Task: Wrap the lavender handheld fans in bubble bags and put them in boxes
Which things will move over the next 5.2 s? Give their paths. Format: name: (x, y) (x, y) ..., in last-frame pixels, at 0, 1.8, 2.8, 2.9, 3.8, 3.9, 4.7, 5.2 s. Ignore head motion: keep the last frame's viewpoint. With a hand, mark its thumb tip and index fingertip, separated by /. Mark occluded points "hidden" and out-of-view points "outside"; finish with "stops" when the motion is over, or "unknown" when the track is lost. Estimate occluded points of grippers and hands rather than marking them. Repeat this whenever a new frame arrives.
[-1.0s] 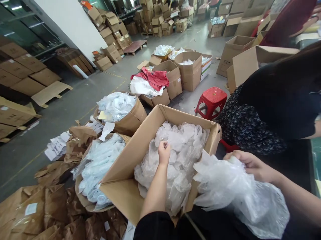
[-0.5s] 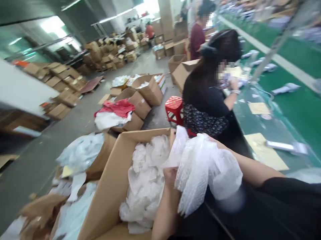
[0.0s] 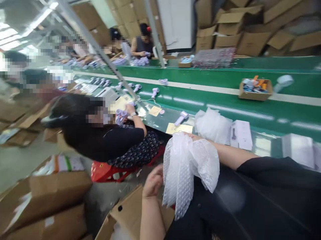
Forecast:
bunch of bubble bags: (190, 167) (235, 127) (238, 126) stops
lavender handheld fan: (181, 119) (181, 119) (183, 115) (186, 113) (300, 163) (292, 160) (268, 147) (257, 148)
white printed fan box: (242, 135) (251, 125) (260, 131) (261, 131) (272, 132) stops
left hand: (148, 161)/(158, 155) (244, 128)/(236, 121) (186, 118)/(182, 119) (189, 114)/(186, 118) (254, 134)/(254, 134) (254, 130)/(250, 129) (252, 126)/(250, 129) (257, 129)/(256, 132)
right hand: (180, 144)/(178, 140) (243, 130)/(251, 123) (263, 130)/(273, 132) (267, 131)/(275, 132) (314, 155)/(302, 157) (300, 152)/(292, 152) (280, 142)/(270, 135) (259, 138)/(258, 136)

